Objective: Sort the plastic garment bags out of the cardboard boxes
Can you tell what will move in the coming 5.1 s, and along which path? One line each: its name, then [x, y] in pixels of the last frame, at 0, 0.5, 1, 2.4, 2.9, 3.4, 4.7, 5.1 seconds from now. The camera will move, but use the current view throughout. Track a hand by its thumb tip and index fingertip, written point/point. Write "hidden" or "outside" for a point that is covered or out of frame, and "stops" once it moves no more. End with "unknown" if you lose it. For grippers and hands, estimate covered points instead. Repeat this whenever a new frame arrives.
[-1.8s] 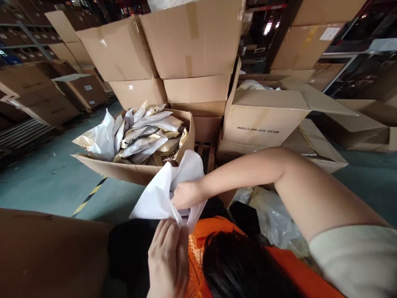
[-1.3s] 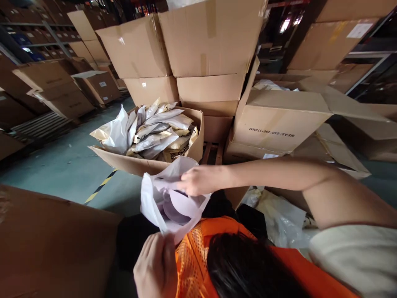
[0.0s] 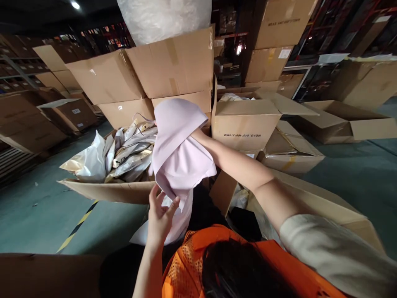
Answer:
frosted white plastic bag: [163, 225] [163, 225] [163, 225] [169, 231] [159, 238] [163, 242] [156, 235] [163, 230]
lilac bra: [181, 151] [168, 128] [152, 158] [190, 188] [194, 146] [198, 145] [159, 238] [168, 228]
left hand: [178, 197]/[162, 187] [173, 204]/[168, 218] [156, 210]/[152, 199] [148, 225]/[160, 223] [166, 282]/[166, 286] outside/[169, 296] [144, 267]/[144, 279] [166, 254]/[166, 265]

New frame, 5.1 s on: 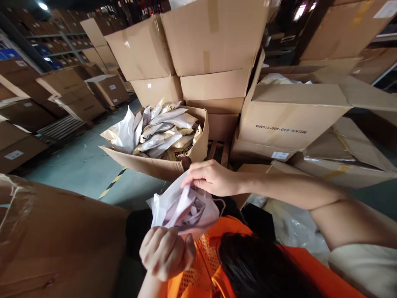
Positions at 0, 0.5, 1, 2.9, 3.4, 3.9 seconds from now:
frosted white plastic bag: [183, 211] [182, 205] [171, 215] [175, 203] [172, 198] hidden
lilac bra: [189, 211] [182, 207] [180, 214] hidden hidden hidden
clear and yellow garment bag with barcode: hidden hidden hidden [153, 140] [119, 186] [122, 193]
left hand: [184, 233]/[184, 243] [173, 226]/[175, 237] unknown
right hand: [190, 180]/[182, 185] [208, 207]/[201, 198] [216, 207]/[215, 211] [158, 139]/[159, 139] [121, 227]/[120, 216] [172, 166]/[173, 155]

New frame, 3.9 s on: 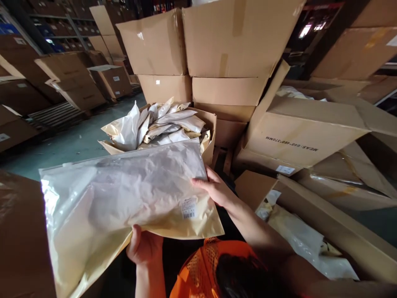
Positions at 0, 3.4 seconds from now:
clear and yellow garment bag with barcode: [127, 207] [167, 178]
left hand: [128, 220]/[133, 204] [164, 206]/[154, 191]
right hand: [190, 180]/[189, 165] [212, 142]/[192, 160]

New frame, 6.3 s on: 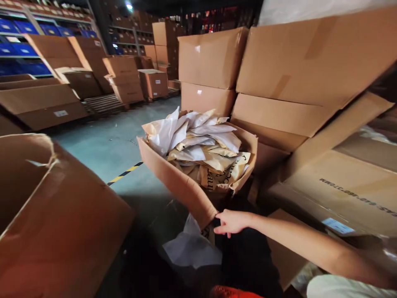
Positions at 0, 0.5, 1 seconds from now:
white and yellow garment bag: [188, 154] [186, 155] [202, 165]
right hand: [211, 221]/[220, 223] [190, 158]/[186, 143] [217, 167]/[213, 167]

